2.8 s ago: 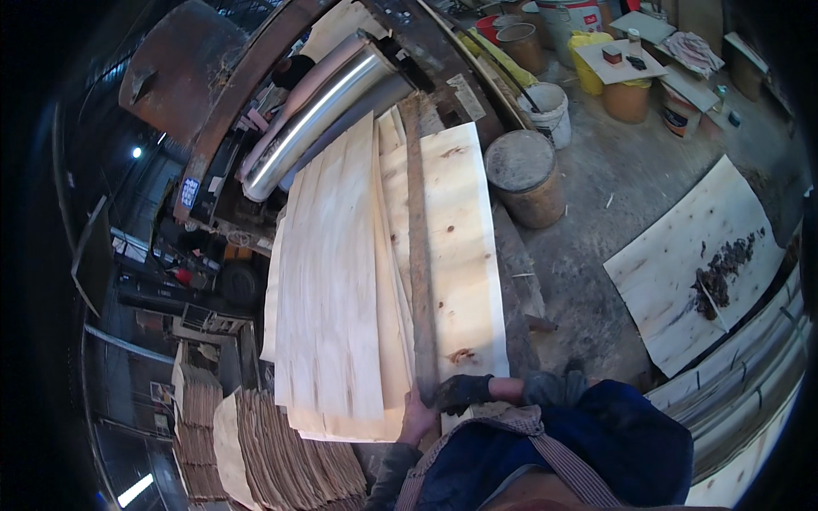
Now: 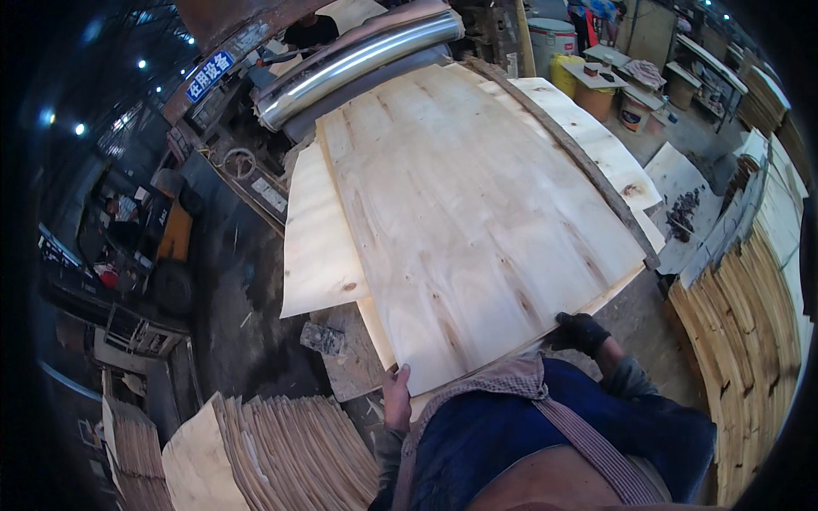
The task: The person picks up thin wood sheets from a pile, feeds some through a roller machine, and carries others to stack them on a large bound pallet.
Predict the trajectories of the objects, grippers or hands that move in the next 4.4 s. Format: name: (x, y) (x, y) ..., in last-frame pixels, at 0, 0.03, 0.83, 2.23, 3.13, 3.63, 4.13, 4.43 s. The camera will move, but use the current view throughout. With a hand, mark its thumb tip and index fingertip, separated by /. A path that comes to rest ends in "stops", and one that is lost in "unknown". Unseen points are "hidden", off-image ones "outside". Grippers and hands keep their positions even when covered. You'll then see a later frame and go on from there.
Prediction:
pale veneer sheet with brown grain marks: (467, 211) (467, 209) (462, 211) (461, 203) (467, 138) (469, 140) (507, 157) (491, 172)
left hand: (404, 366)/(406, 360) (405, 365)/(407, 359) (391, 357)/(381, 350) (370, 344)/(361, 324) (435, 242)/(428, 228) (427, 242)/(421, 227) (436, 265)/(429, 245) (450, 320)/(441, 298)
right hand: (561, 316)/(555, 326) (561, 316)/(555, 326) (540, 321)/(539, 332) (553, 288)/(540, 291) (552, 160)/(550, 158) (554, 182)/(552, 181) (590, 225)/(586, 223) (585, 238)/(583, 232)

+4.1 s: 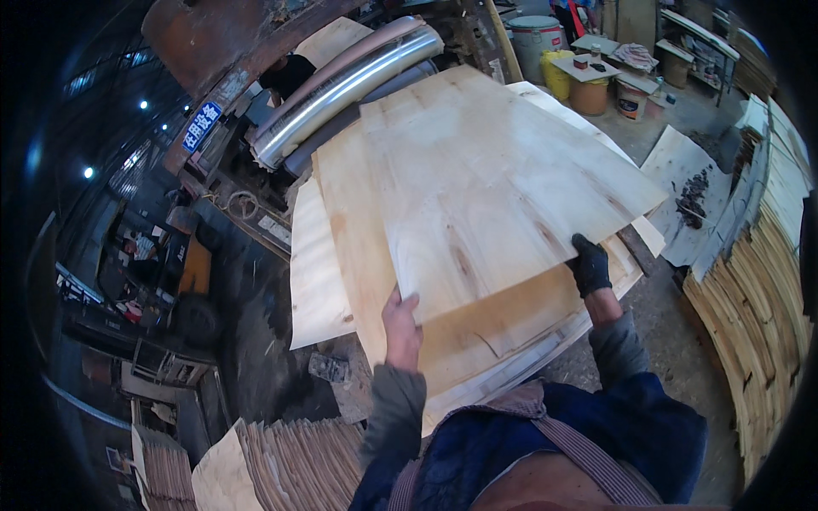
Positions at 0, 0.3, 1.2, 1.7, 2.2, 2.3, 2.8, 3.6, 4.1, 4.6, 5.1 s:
pale veneer sheet with brown grain marks: (486, 176) (465, 201) (508, 160) (486, 167) (461, 215) (450, 224) (403, 235) (420, 180) (414, 187) (393, 163) (313, 166)
yellowish veneer sheet with a notch: (371, 255) (371, 255) (371, 255) (371, 255) (371, 255) (371, 255) (371, 255) (371, 255) (371, 255) (415, 272) (366, 270)
left hand: (418, 297)/(411, 278) (433, 349)/(425, 328) (446, 267)/(440, 248) (462, 292)/(453, 275) (397, 390)/(389, 372) (390, 394)/(383, 377) (375, 387)/(370, 379) (400, 391)/(378, 383) (395, 389)/(377, 377) (377, 389)/(369, 377) (373, 380)/(372, 370)
right hand: (577, 237)/(574, 234) (574, 251)/(572, 244) (592, 209)/(591, 208) (587, 195)/(586, 193) (554, 306)/(545, 309) (548, 311)/(539, 314) (519, 278)/(515, 290) (496, 271)/(492, 277) (500, 265)/(496, 272) (458, 220)/(456, 224) (505, 333)/(495, 339)

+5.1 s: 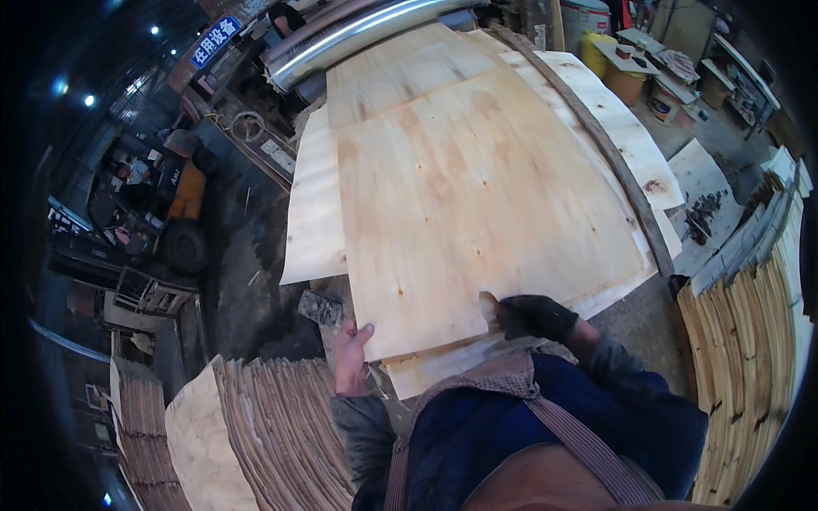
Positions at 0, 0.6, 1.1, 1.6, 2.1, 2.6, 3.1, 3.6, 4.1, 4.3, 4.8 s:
yellowish veneer sheet with a notch: (467, 204) (459, 181) (463, 97) (396, 64) (396, 64) hidden hidden hidden hidden hidden hidden
whitish veneer sheet with tan patches: hidden hidden (479, 245) (478, 209) (470, 195) (453, 111) (402, 78) (402, 78) hidden hidden hidden
split veneer sheet with dark streaks: hidden hidden hidden hidden hidden (479, 255) (476, 213) (479, 189) (464, 107) (403, 51) (403, 51)
pale veneer sheet with knots at one end: hidden hidden hidden hidden hidden hidden hidden hidden (511, 221) (511, 221) (478, 194)
left hand: (371, 328)/(371, 316) (373, 336)/(372, 327) (403, 343)/(378, 331) (373, 337)/(366, 321) (368, 354)/(356, 336) (414, 343)/(388, 329) (383, 337)/(374, 324) (381, 344)/(372, 329) (419, 337)/(390, 324) (411, 335)/(397, 324) (381, 331)/(370, 316)
right hand: (518, 300)/(506, 304) (551, 279)/(542, 287) (486, 185)/(477, 183) (522, 320)/(512, 322) (541, 312)/(538, 323) (480, 192)/(471, 194) (524, 314)/(514, 322) (545, 290)/(537, 302) (482, 177)/(477, 177) (482, 208)/(474, 207) (533, 292)/(523, 303)

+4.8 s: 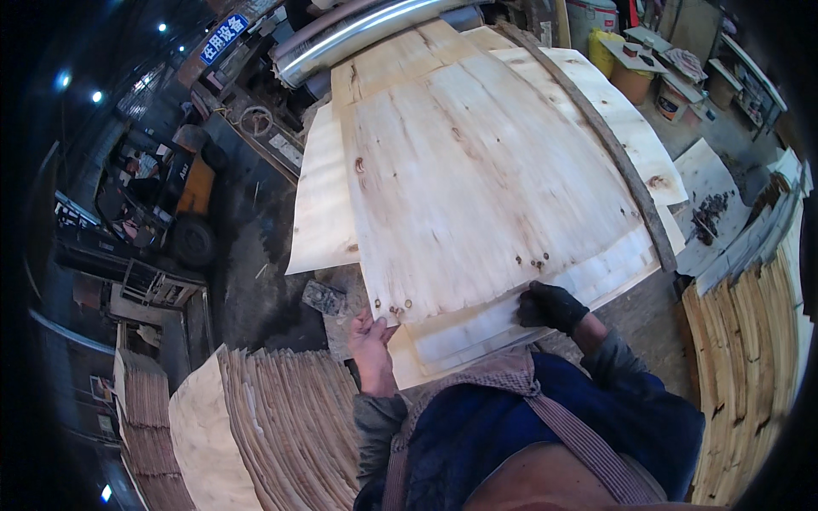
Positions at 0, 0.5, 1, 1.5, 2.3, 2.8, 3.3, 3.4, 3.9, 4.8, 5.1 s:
pale veneer sheet with knots at one end: (473, 179) (470, 146) (433, 104) (382, 75) hidden hidden hidden hidden hidden hidden hidden
white veneer sheet with scattered brown knots: (492, 322) (492, 322) (492, 322) (468, 207) (447, 126) (380, 47) (380, 47) (380, 47) hidden hidden hidden
white veneer sheet with a row of knots: hidden hidden hidden hidden (500, 268) (500, 268) (473, 183) (468, 176) (444, 124) (372, 57) (372, 57)
cracked veneer sheet with rusty streaks: hidden hidden hidden hidden hidden hidden hidden hidden (496, 272) (469, 207) (459, 187)
left hand: (382, 320)/(372, 305) (385, 320)/(374, 310) (418, 330)/(402, 314) (408, 326)/(394, 302) (429, 323)/(403, 308) (434, 324)/(411, 302) (406, 308)/(387, 280) (394, 304)/(377, 280) (435, 327)/(407, 310) (398, 316)/(380, 288) (373, 300)/(361, 278)
right hand: (535, 284)/(524, 295) (524, 247)/(516, 252) (483, 189)/(473, 187) (533, 309)/(523, 315) (482, 194)/(477, 200) (510, 268)/(497, 264) (560, 298)/(550, 307) (552, 288)/(541, 298) (478, 193)/(473, 195) (562, 319)/(557, 328) (542, 300)/(537, 305)

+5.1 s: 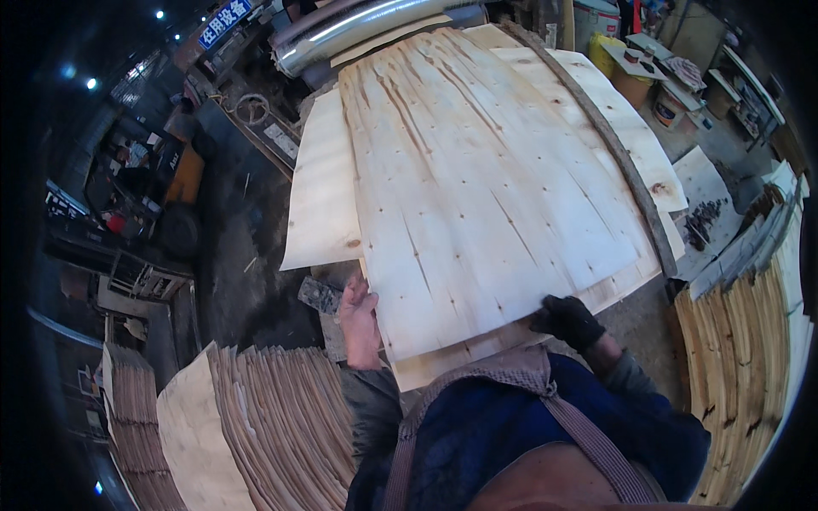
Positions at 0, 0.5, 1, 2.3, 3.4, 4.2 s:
cracked veneer sheet with rusty streaks: (473, 185) (447, 114) (409, 63) hidden hidden hidden
cracked veneer sheet with small knots: hidden (501, 268) (488, 209) (428, 84) hidden hidden
greyish streaked veneer sheet: hidden hidden hidden (499, 229) (462, 139) (419, 61)
left hand: (376, 299)/(363, 276) (431, 326)/(401, 308) (407, 320)/(401, 301) (420, 324)/(402, 309) (431, 322)/(403, 305) (445, 325)/(423, 302)
right hand: (548, 302)/(542, 306) (480, 193)/(475, 193) (544, 313)/(532, 315) (503, 249)/(489, 243) (509, 228)/(500, 231) (568, 323)/(554, 313)

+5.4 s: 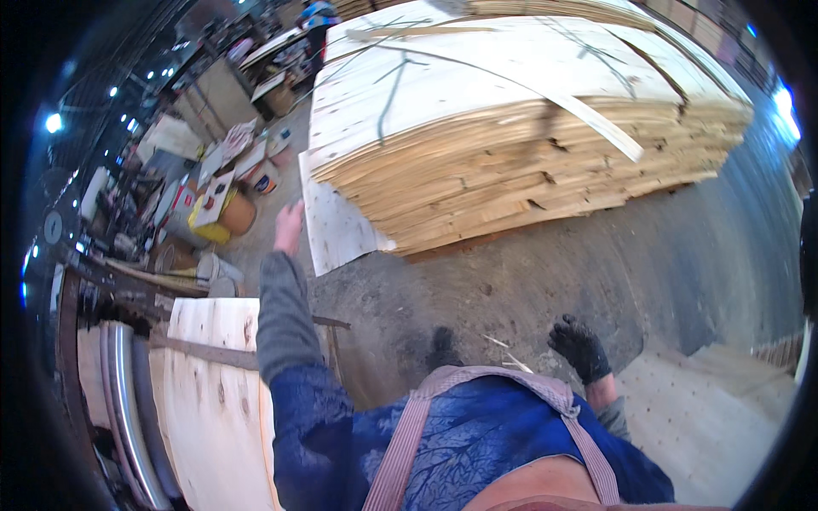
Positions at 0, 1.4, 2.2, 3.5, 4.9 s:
bundle of pale knotted veneer sheets: (492, 70) (467, 112) (523, 216) (547, 212) (191, 489)
left hand: (300, 202)/(297, 205) (340, 209)/(351, 211) (380, 209)/(372, 207) (436, 347)/(420, 313) outside
right hand: (576, 327)/(565, 317) (443, 181)/(440, 180) (604, 351)/(598, 345) (656, 313)/(656, 301) (225, 382)/(224, 374)

